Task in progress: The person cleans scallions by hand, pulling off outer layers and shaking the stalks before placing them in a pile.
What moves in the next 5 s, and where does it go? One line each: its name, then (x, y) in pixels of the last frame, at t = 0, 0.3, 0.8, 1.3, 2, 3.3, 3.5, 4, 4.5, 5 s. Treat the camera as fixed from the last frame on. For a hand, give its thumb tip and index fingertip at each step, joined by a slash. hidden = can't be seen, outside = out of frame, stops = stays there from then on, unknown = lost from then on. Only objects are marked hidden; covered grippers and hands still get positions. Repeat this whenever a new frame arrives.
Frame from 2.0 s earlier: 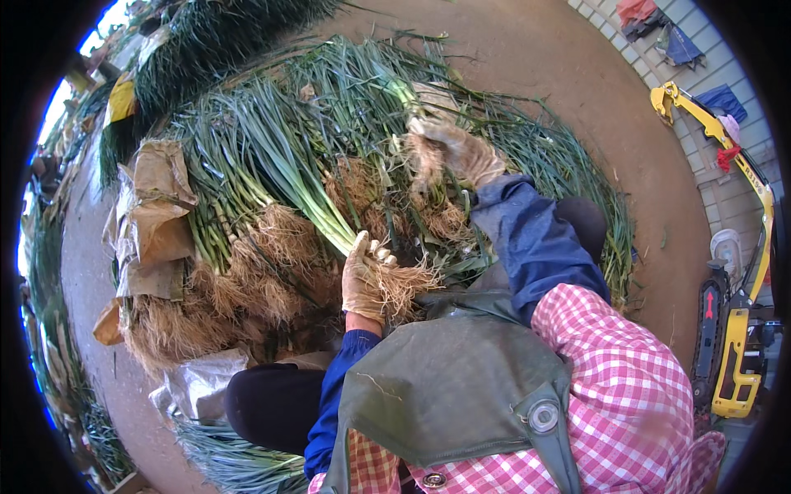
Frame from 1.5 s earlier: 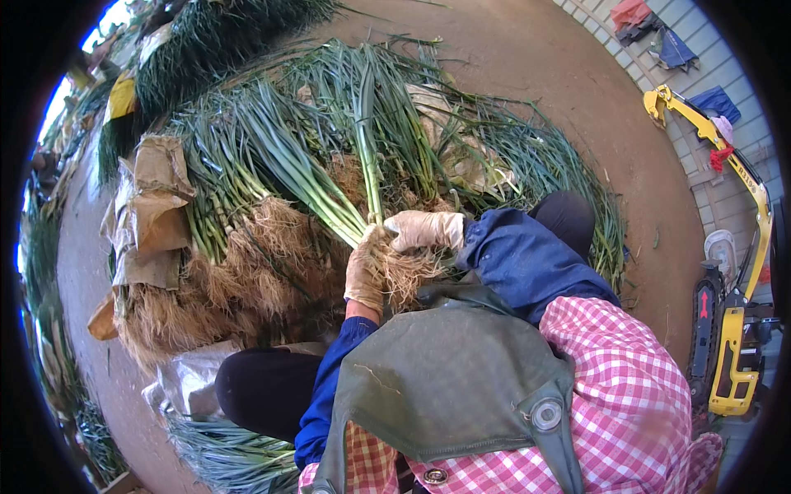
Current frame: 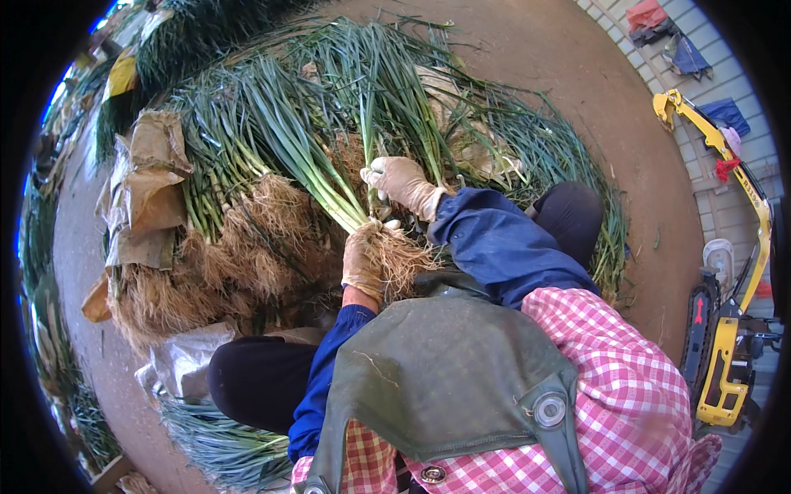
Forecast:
bunch of scallions: (321, 183) (316, 186) (322, 180) (324, 171) (334, 169) (321, 179) (321, 188) (326, 186) (317, 191) (332, 181)
left hand: (374, 224)/(380, 220) (369, 223)/(372, 217) (371, 222)/(377, 216) (365, 212)/(379, 207) (384, 217)/(394, 220) (363, 217)/(376, 208) (368, 226)/(382, 214) (363, 230)/(372, 225) (352, 236)/(363, 227) (362, 224)/(381, 213)
right hand: (361, 175)/(370, 182) (379, 239)/(378, 248) (368, 211)/(370, 219) (455, 275)/(451, 274) (414, 137)/(421, 143) (368, 188)/(363, 197) (361, 186)/(364, 188) (360, 213)/(364, 220) (362, 215)/(345, 177) (574, 151)/(577, 132)

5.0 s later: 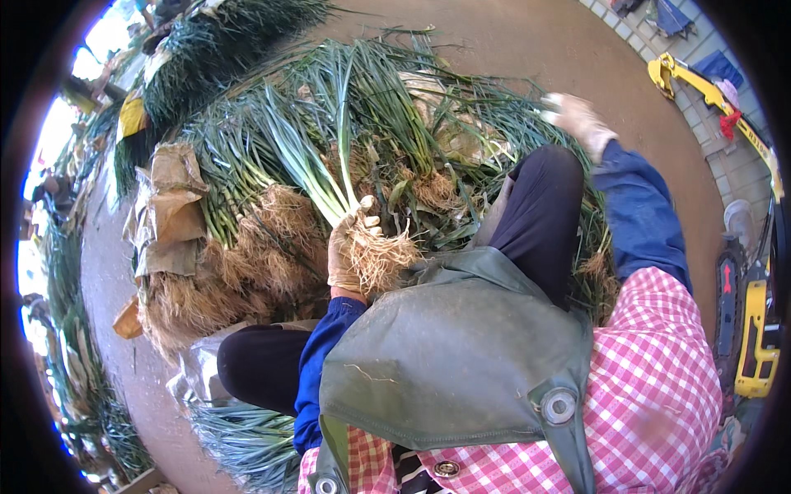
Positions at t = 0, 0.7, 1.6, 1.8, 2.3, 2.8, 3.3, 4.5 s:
bunch of scallions: (321, 182) (357, 138) (334, 156) (329, 162) (315, 189) (208, 270) (236, 456) (274, 438)
left hand: (351, 215)/(368, 204) (366, 288)/(366, 262) (351, 220)/(355, 215) (339, 233)/(342, 227) (248, 291)/(249, 286) (122, 420)/(112, 408) (278, 472)/(280, 474) (303, 435)/(291, 436)
right hand: (545, 118)/(546, 101) (345, 121)/(315, 135) (320, 185)/(305, 198) (312, 208)/(310, 226) (349, 139)/(337, 139) (419, 73)/(413, 68) (440, 89)/(425, 87) (423, 144)/(418, 155)

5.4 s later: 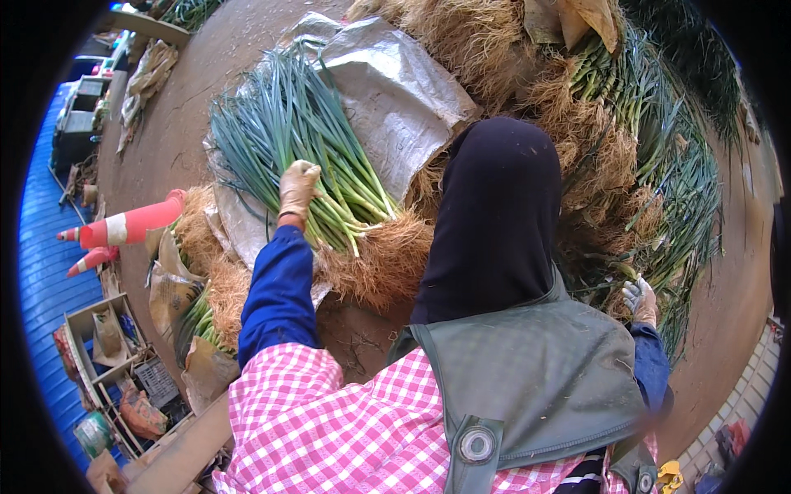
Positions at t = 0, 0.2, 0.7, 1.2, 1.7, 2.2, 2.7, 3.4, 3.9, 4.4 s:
left hand: (319, 167)/(317, 168) (340, 170)/(329, 164) (294, 134)/(290, 130) (285, 132)/(286, 134) (313, 197)/(308, 190) (320, 193)/(320, 196) (379, 225)/(376, 226) (360, 224)/(359, 221) (366, 233)/(368, 229) (369, 239)/(369, 244)
right hand: (643, 277)/(636, 280) (642, 284)/(635, 285) (637, 288)/(631, 291) (637, 288)/(631, 290) (637, 281)/(631, 284) (634, 280)/(628, 283) (634, 279)/(627, 281) (629, 277)/(624, 279) stops

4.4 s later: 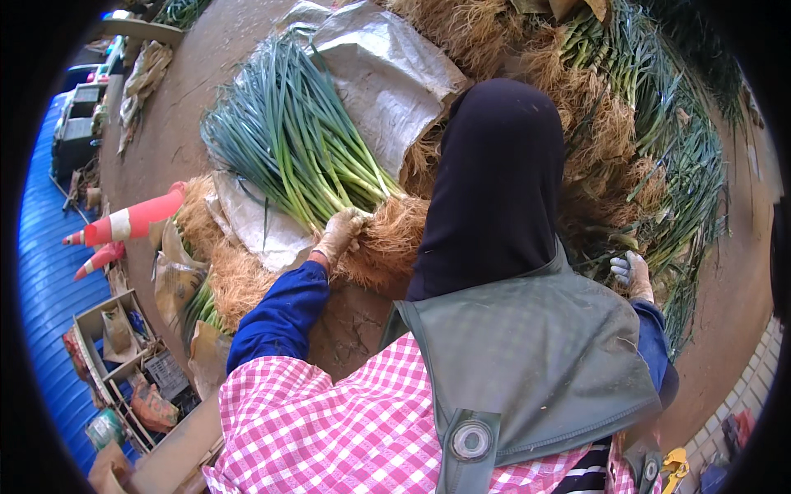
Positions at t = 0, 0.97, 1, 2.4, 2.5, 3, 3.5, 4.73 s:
left hand: (364, 218)/(364, 223) (377, 261)/(381, 265) (371, 258)/(377, 264) (353, 213)/(343, 217) (352, 210)/(348, 217) (345, 207)/(350, 213) (370, 199)/(372, 199) (296, 107)/(287, 95)

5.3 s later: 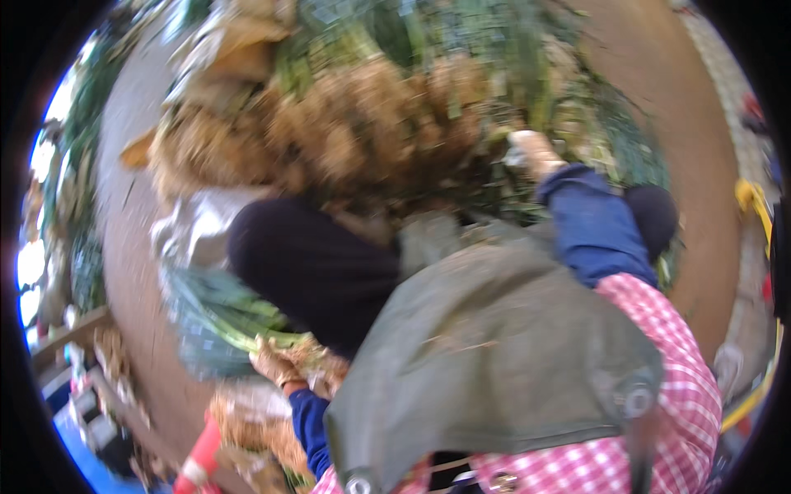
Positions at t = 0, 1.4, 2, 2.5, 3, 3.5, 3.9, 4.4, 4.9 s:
long scallion with roots: hidden (506, 79) (517, 70) (502, 91) (491, 92) (498, 98) (495, 96) (483, 92) (494, 87)
thin scallion with bent leaves: hidden hidden (519, 81) (505, 106) (570, 92) (505, 98) (509, 101) (628, 115) (660, 106)
left hand: (262, 340)/(264, 341) (476, 123)/(477, 119) (468, 113)/(471, 111) (484, 139)/(495, 147) (467, 132)/(475, 139) (488, 132)/(501, 153) (469, 127)/(487, 145) (440, 125)/(466, 135) (474, 130)/(487, 142)
right hand: (507, 133)/(507, 144) (485, 90)/(499, 88) (518, 85)/(514, 83) (498, 115)/(492, 114) (598, 98)/(565, 91) (504, 94)/(493, 107) (509, 103)/(498, 107) (643, 140)/(628, 152) (667, 123)/(650, 129)

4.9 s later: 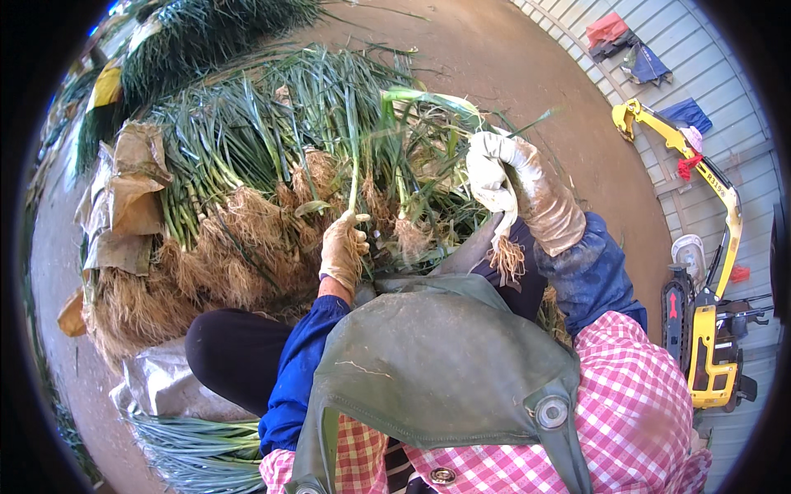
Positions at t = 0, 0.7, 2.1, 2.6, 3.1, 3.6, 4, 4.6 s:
long scallion with roots: (355, 167) (359, 171) (341, 173) (327, 140) (328, 156) (319, 164) (332, 161) (327, 175)
thin scallion with bent leaves: (482, 130) (603, 113) hidden hidden hidden hidden hidden hidden
green scallion with roots: hidden hidden (378, 179) (387, 175) (368, 157) (348, 174) (362, 163) (348, 182)
left hand: (351, 213)/(365, 218) (350, 211)/(374, 214) (355, 223)/(345, 215) (331, 197)/(341, 189) (361, 230)/(360, 221) (340, 228)/(346, 219) (342, 219)/(348, 212) (345, 222)/(353, 221)
right hand: (493, 141)/(480, 155) (620, 144)/(616, 149) (369, 223)/(364, 210) (403, 153)/(396, 160) (346, 161)/(344, 177) (342, 219)/(336, 229) (360, 188)/(358, 198) (361, 206)/(363, 212)

